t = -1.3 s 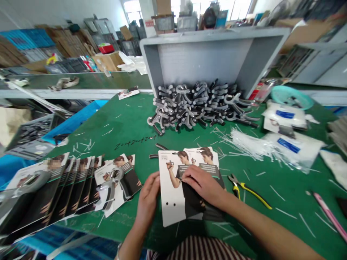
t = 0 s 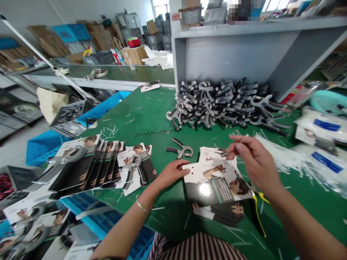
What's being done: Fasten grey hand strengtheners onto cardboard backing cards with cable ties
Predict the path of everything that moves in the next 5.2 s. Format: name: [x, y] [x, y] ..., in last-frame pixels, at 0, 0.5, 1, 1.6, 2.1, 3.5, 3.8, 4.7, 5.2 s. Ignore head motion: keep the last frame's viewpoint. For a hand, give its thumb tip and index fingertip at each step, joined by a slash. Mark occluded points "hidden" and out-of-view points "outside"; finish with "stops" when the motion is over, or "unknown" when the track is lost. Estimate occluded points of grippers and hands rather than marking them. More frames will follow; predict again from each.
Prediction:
printed cardboard backing card: [216, 182] [208, 185] [207, 182] [208, 184] [208, 184] [213, 174] [210, 171] [213, 174] [213, 174]
grey hand strengthener: [182, 149] [182, 149] [182, 149] [182, 149] [182, 149] [182, 149] [182, 149] [216, 157] [212, 170]
white cable tie: [228, 152] [193, 162] [198, 163] [201, 164] [201, 164] hidden [216, 184] stops
left hand: [189, 169]/[191, 163] [196, 167]/[197, 169] [180, 169]/[181, 168] [193, 171]/[192, 166] [188, 177]/[192, 176] [196, 169]/[195, 169] [185, 169]/[185, 164] [214, 148]/[213, 151] [207, 156]/[212, 154]
right hand: [241, 145]/[233, 140] [199, 156]/[197, 158] [203, 158]/[200, 161] [197, 166]/[195, 167] [201, 162]/[198, 163] [233, 160]/[228, 159] [226, 167]/[222, 165] [223, 164]/[230, 166] [224, 178]/[225, 175]

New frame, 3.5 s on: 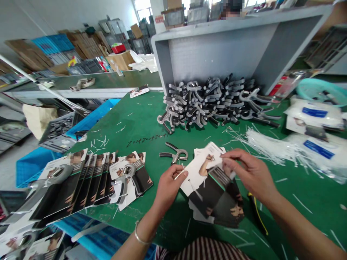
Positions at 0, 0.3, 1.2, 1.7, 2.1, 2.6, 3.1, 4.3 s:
grey hand strengthener: [175, 153] [175, 153] [206, 161] [204, 174] [204, 175] [206, 179] stops
left hand: [190, 174]/[189, 174] [179, 175]/[179, 170] [205, 151]/[205, 153] [201, 159]/[205, 156] [207, 165]/[209, 163] [206, 168]/[208, 168] [207, 170]/[209, 169] [205, 173]/[209, 172]
right hand: [225, 162]/[221, 161] [220, 168]/[216, 167] [215, 168]/[223, 168] [219, 180]/[220, 178] [208, 173]/[207, 175] [208, 176]/[208, 179] [207, 176]/[209, 181] [206, 173]/[207, 177]

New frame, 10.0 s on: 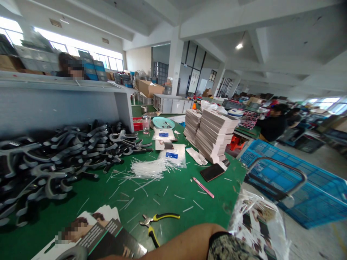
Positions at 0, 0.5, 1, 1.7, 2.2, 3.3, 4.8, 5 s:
printed cardboard backing card: [87, 240] outside outside outside outside outside outside outside
yellow-handled cutting pliers: [153, 223] [153, 223] [153, 223] [146, 236] [138, 250] outside hidden hidden

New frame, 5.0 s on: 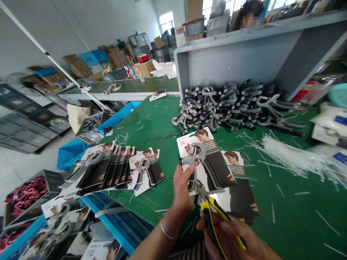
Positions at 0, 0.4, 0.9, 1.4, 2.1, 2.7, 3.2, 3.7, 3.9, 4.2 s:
printed cardboard backing card: [206, 159] [200, 166] [143, 172] stops
grey hand strengthener: [199, 160] [196, 164] [141, 168] [138, 172] stops
yellow-handled cutting pliers: [210, 208] [205, 212] [277, 195] [266, 196] stops
printed cardboard backing card: [235, 188] [235, 188] [235, 188] [230, 181] [224, 173] [219, 178] [200, 179] [203, 181] stops
white cable tie: hidden hidden hidden hidden [241, 182] [240, 177] [209, 163] [209, 172] [211, 169] [210, 174]
left hand: [193, 164]/[192, 158] [190, 164]/[188, 158] [148, 171]/[147, 165] unknown
right hand: [220, 223]/[202, 229] [205, 224]/[198, 224] [275, 207]/[281, 204] [270, 166]/[272, 169] [252, 183]/[251, 185] [246, 171]/[242, 175] [207, 161]/[205, 162] [202, 171]/[199, 173] [204, 172]/[201, 173] [204, 174]/[201, 175]

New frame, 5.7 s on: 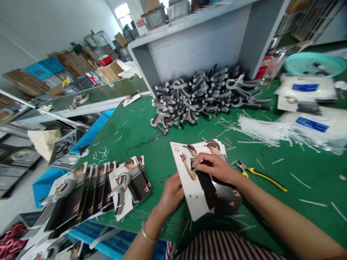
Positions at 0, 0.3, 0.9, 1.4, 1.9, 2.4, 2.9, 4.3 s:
printed cardboard backing card: [195, 179] [193, 180] [195, 179] [197, 179] [196, 178] [195, 180] [193, 179] [204, 171]
left hand: [191, 184]/[194, 185] [188, 185]/[193, 186] [189, 185]/[193, 188] [192, 185]/[197, 185] [190, 184]/[196, 184] [192, 184]/[194, 190] [187, 182]/[188, 175] [188, 179]/[184, 170]
right hand: [196, 167]/[194, 169] [197, 169]/[195, 170] [203, 165]/[198, 171] [203, 163]/[199, 170] [204, 168]/[196, 169] [203, 169]/[195, 170] [197, 182]/[191, 176] [269, 134]/[261, 133]

